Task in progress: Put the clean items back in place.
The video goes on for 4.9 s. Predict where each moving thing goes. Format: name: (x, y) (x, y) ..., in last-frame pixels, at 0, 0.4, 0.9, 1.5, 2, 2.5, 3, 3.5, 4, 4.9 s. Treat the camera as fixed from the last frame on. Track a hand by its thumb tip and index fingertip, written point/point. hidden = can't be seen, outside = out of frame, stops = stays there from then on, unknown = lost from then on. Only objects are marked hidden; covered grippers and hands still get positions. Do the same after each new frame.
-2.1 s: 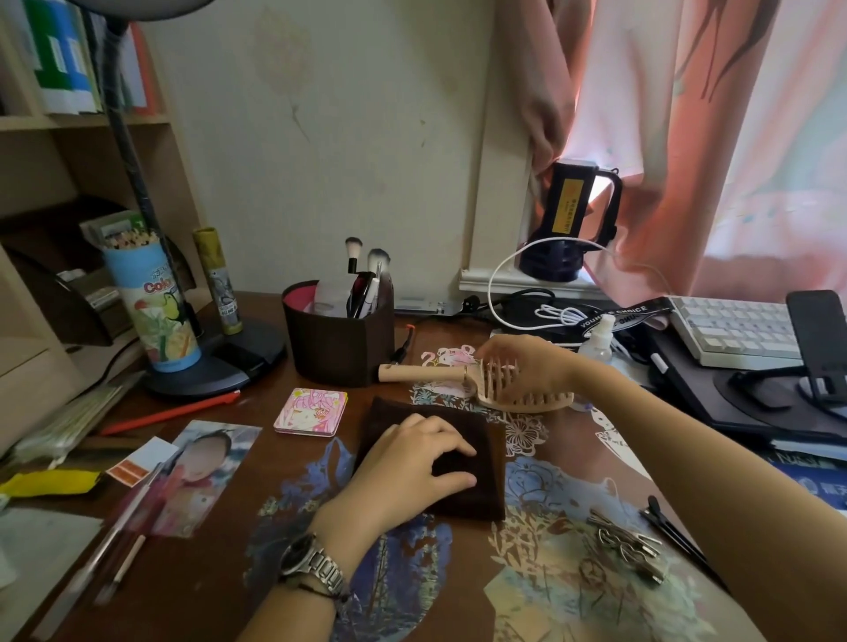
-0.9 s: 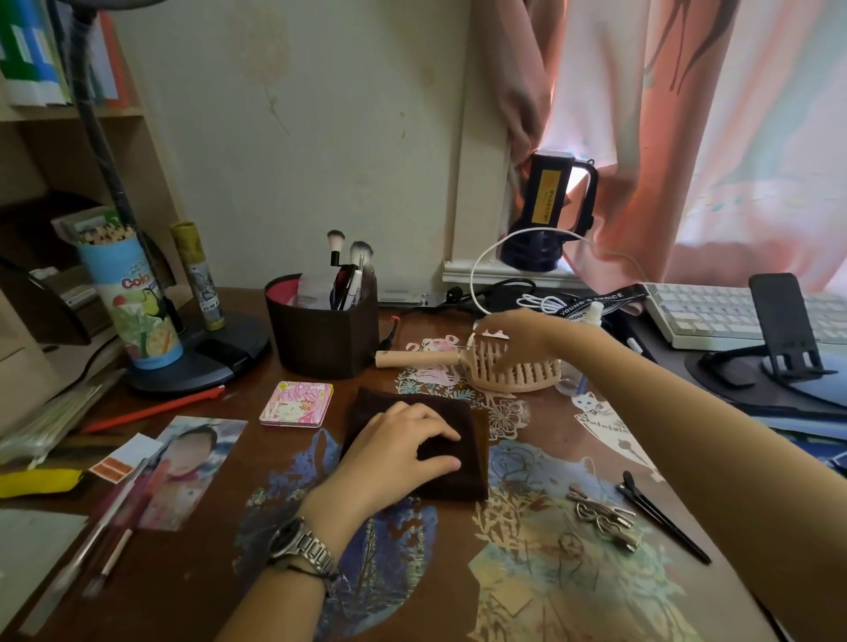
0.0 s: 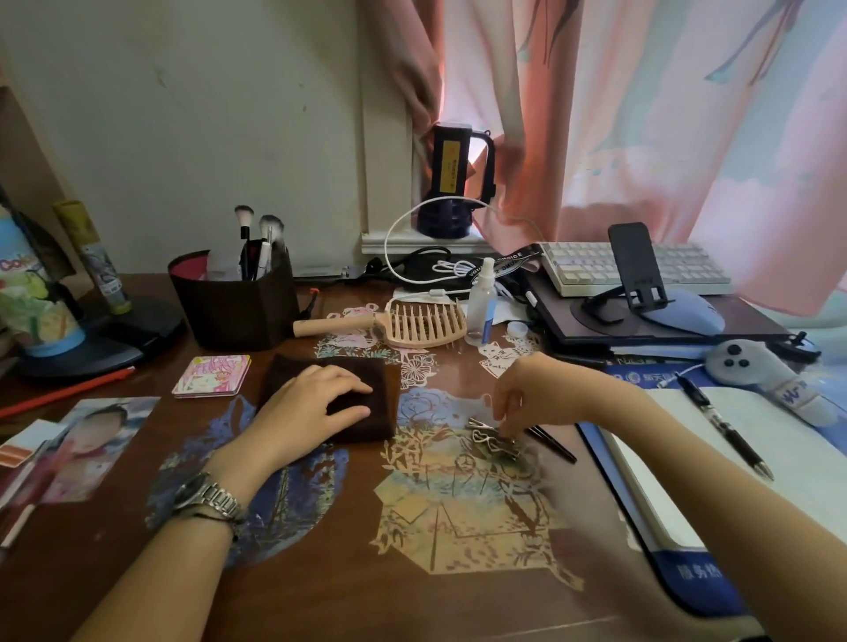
X-shaped metal hair clip: (487, 429) (491, 426) (417, 397) (381, 367) (353, 310) (274, 288) (238, 266) (246, 291) stops
left hand: (369, 405)/(374, 385) (368, 405)/(375, 385) (396, 395)/(403, 386) (384, 379)/(388, 386) (347, 381)/(346, 364) (328, 379)/(326, 360) (321, 374)/(321, 354) (320, 375)/(320, 356) (322, 379)/(323, 359) (324, 392)/(325, 376)
right hand: (496, 429)/(491, 417) (505, 427)/(505, 428) (428, 385)/(422, 381) (376, 352)/(386, 352) (347, 312)/(360, 313) (271, 258)/(289, 259) (233, 246)/(245, 246) (234, 274)/(247, 273) (285, 268)/(293, 262) (479, 442)/(482, 434)

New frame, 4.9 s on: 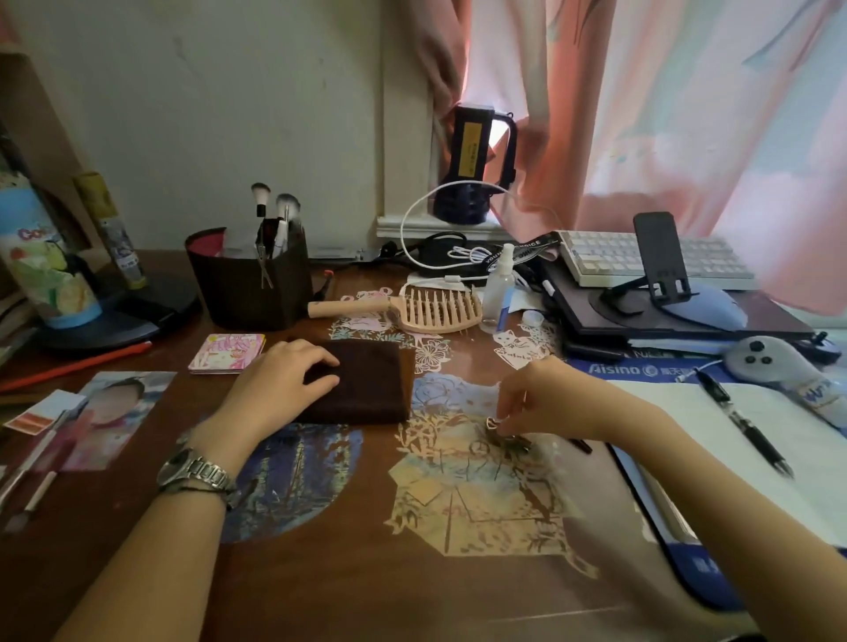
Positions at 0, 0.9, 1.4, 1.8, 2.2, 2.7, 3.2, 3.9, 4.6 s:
double-heart metal hair clip: (504, 434) (480, 431) (435, 400) (404, 367) (382, 344) (321, 290) (241, 238) (244, 274) (240, 272)
left hand: (339, 374)/(340, 358) (338, 372)/(339, 357) (399, 381)/(406, 375) (401, 381)/(399, 383) (377, 360)/(375, 362) (322, 364)/(322, 367) (312, 357)/(314, 353) stops
right hand: (494, 429)/(498, 421) (496, 426)/(496, 415) (456, 389)/(457, 382) (412, 360)/(409, 349) (381, 335)/(389, 334) (326, 264)/(338, 264) (238, 215)/(252, 212) (234, 254)/(245, 249) (233, 238)/(239, 232)

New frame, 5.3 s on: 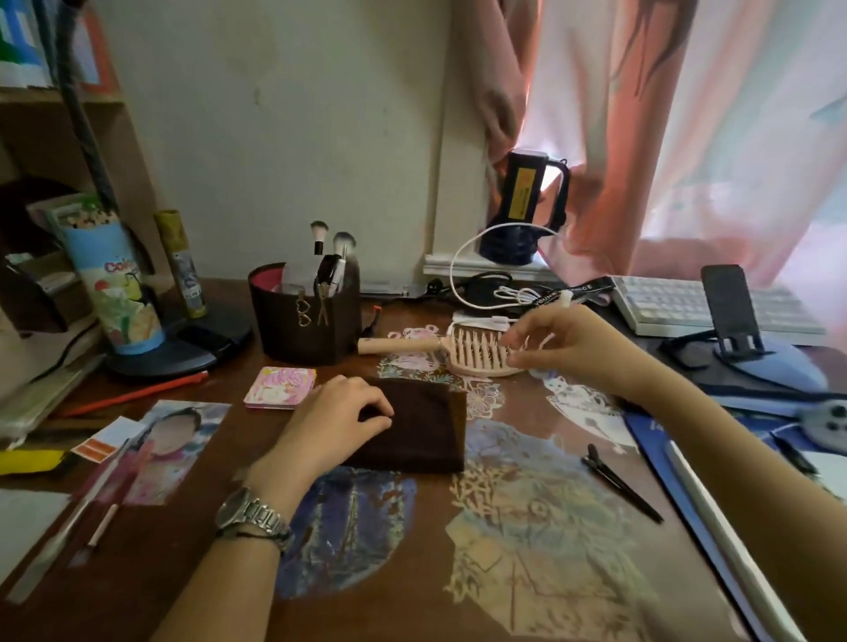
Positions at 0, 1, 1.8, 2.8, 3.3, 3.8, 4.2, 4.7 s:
long black hair clip: (621, 483) (624, 486) (445, 373) (388, 355) (374, 338) (358, 262) (345, 262) (341, 290)
left hand: (393, 413)/(395, 410) (396, 423)/(403, 419) (443, 399)/(446, 406) (385, 375)/(386, 375) (373, 369)/(370, 363) (370, 397)/(364, 393) stops
right hand: (506, 362)/(503, 349) (586, 460)/(593, 455) (443, 350)/(453, 351) (387, 332)/(390, 333) (379, 303)/(381, 299) (362, 237)/(364, 229) (351, 244)/(350, 236) (342, 275)/(339, 267)

